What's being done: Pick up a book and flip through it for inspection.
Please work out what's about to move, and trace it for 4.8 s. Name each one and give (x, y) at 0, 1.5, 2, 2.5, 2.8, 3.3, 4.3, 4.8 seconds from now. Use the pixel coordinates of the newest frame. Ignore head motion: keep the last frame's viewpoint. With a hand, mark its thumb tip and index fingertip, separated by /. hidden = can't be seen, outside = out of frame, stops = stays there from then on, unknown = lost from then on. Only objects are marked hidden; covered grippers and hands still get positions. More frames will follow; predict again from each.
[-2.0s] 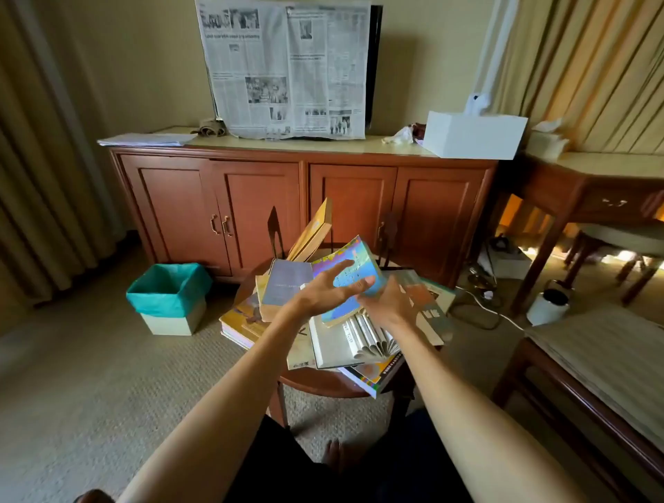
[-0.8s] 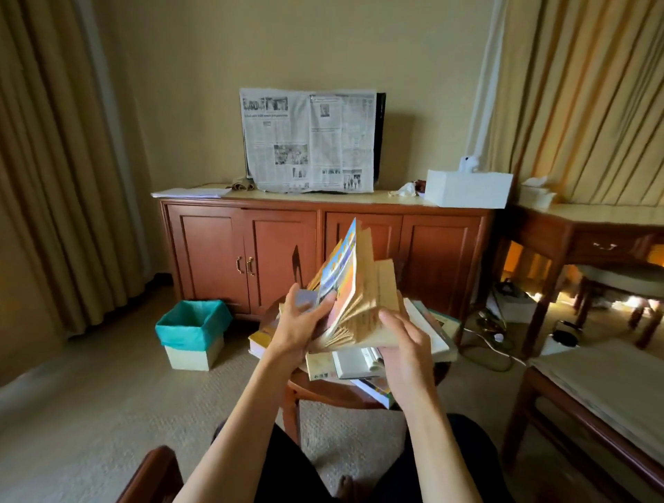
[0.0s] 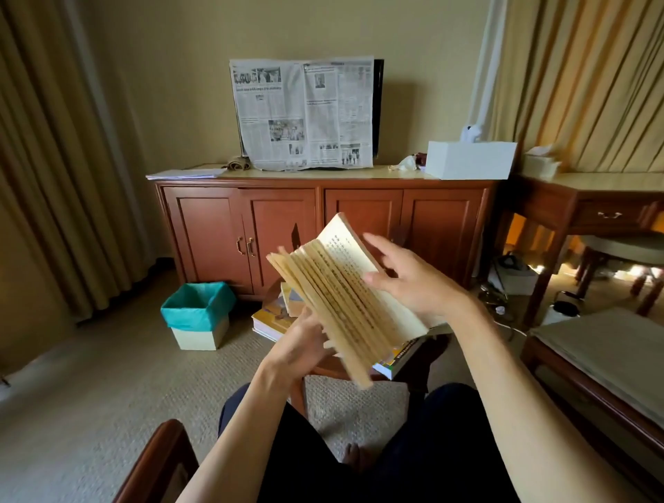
blue illustrated paperback: (344, 296) (341, 279) (334, 284) (331, 290) (329, 279) (360, 278) hidden hidden
left hand: (343, 314)/(352, 308) (314, 284)/(342, 280) (328, 305)/(343, 291) (317, 306)/(330, 288) (316, 306)/(332, 295) (293, 233)/(329, 256) unknown
right hand: (360, 275)/(356, 236) (381, 296)/(372, 272) (360, 306)/(357, 285) (365, 294)/(361, 278) (355, 303)/(351, 295) (377, 286)/(382, 251) unknown

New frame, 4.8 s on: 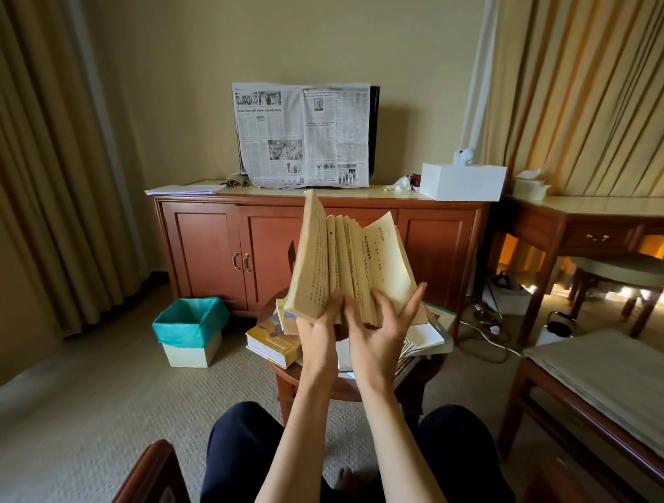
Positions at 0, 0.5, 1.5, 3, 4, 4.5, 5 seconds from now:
blue illustrated paperback: hidden (324, 289) (319, 298) (335, 292) (320, 285) (321, 291) (341, 290)

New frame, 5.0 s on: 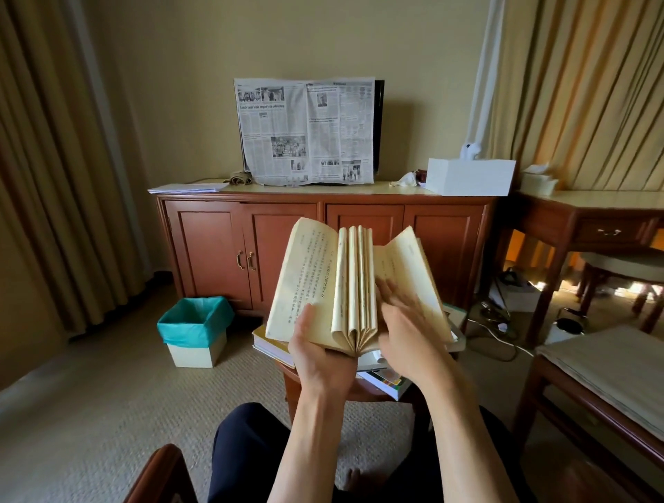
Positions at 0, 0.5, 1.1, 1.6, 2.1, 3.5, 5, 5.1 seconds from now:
blue illustrated paperback: (353, 286) (353, 292) (345, 292) (337, 290) (355, 290) (348, 290) stops
left hand: (318, 303)/(336, 289) (325, 305)/(340, 291) (309, 307)/(325, 293) (299, 306)/(313, 290) (317, 305)/(332, 291) (308, 305)/(325, 289) stops
right hand: (381, 321)/(363, 279) (390, 310)/(378, 301) (369, 322)/(364, 281) (412, 306)/(418, 278) (372, 320)/(376, 282) (358, 340)/(359, 282) (401, 323)/(401, 275) (401, 342)/(388, 313)

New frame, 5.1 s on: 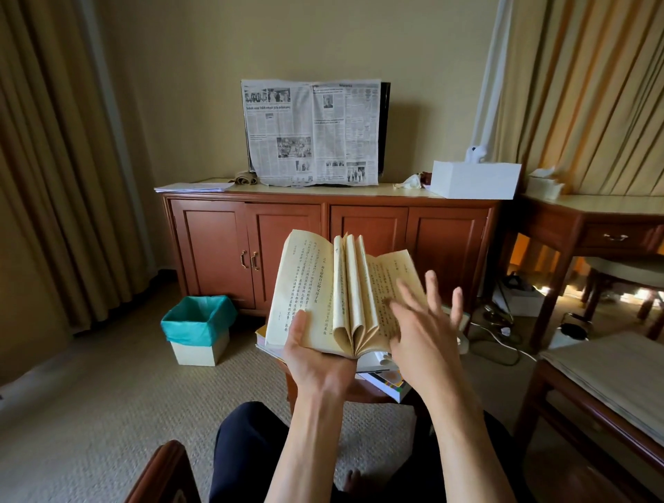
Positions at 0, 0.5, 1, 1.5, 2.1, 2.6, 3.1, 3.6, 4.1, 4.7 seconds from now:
left hand: (315, 308)/(329, 292) (322, 305)/(340, 290) (310, 307)/(328, 292) (309, 307)/(325, 292) (305, 310)/(318, 294) (320, 312)/(329, 298) (327, 309)/(346, 295) (326, 310)/(341, 296) (321, 311)/(336, 295) (312, 313)/(321, 298)
right hand: (404, 344)/(392, 315) (385, 322)/(382, 283) (379, 322)/(381, 318) (373, 326)/(371, 289) (393, 310)/(404, 262) (407, 328)/(394, 323) (386, 315)/(389, 287) (408, 325)/(395, 325) (364, 339)/(365, 293) (410, 306)/(412, 276)

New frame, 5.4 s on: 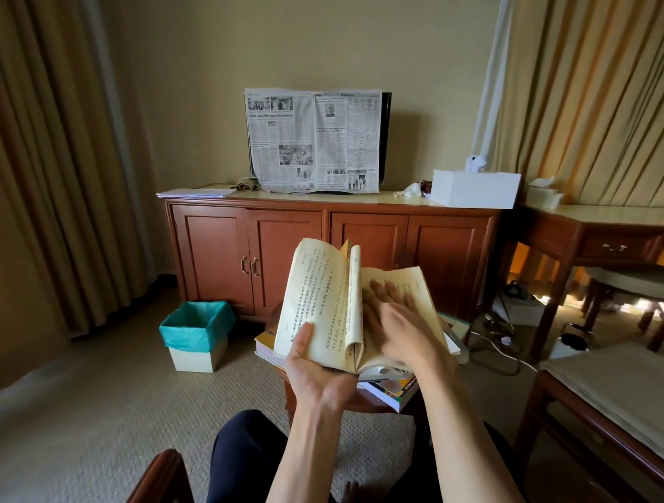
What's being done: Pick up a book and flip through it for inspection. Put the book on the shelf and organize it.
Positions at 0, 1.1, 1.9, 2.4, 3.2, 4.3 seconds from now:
blue illustrated paperback: (351, 306) (342, 309) (341, 310) (347, 318) (371, 318) (362, 295)
left hand: (323, 322)/(336, 308) (316, 320)/(328, 307) (316, 322)/(332, 307) (312, 326)/(326, 313) (395, 367)/(373, 315) (332, 274)/(343, 281)
right hand: (367, 305)/(365, 283) (386, 305)/(382, 293) (353, 300)/(350, 280) (389, 312)/(409, 296) (385, 290)/(377, 298) (377, 291)/(371, 294)

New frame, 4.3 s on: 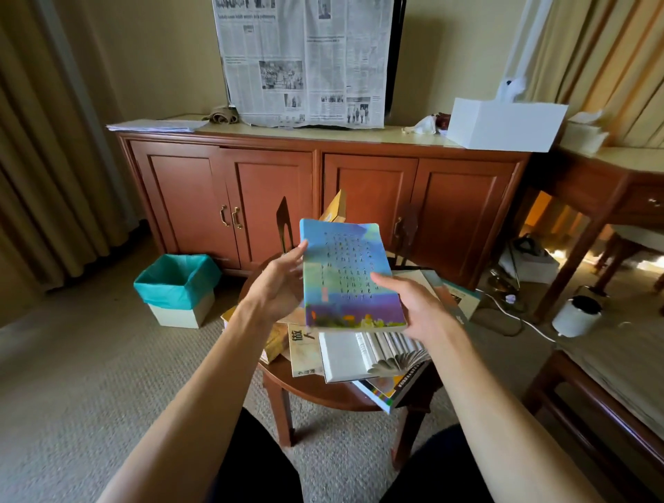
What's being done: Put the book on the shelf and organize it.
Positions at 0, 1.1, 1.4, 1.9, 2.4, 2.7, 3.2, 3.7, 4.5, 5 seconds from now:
blue illustrated paperback: (350, 275) (336, 284) (354, 245) (350, 110) (381, 99) (379, 114) (367, 103) (327, 160) stops
yellow paperback: (334, 209) (334, 209) (334, 209) (335, 210) (335, 210) (331, 211) (320, 213) (296, 209) (306, 192) (314, 124)
left hand: (310, 247)/(326, 254) (326, 249)/(338, 278) (336, 239)/(357, 266) (350, 175)/(344, 185) (357, 221)/(349, 184) (347, 236)/(348, 207) (325, 210)/(330, 196) (284, 199)/(295, 185) (285, 162)/(290, 150) (302, 109)/(287, 104)
right hand: (369, 273)/(361, 275) (370, 228)/(358, 248) (376, 219)/(340, 241) (358, 120)/(348, 166) (384, 129)/(381, 132) (389, 136)/(384, 142) (382, 128)/(378, 131) (333, 174)/(333, 177) (316, 170)/(325, 142) (325, 99)/(337, 101)

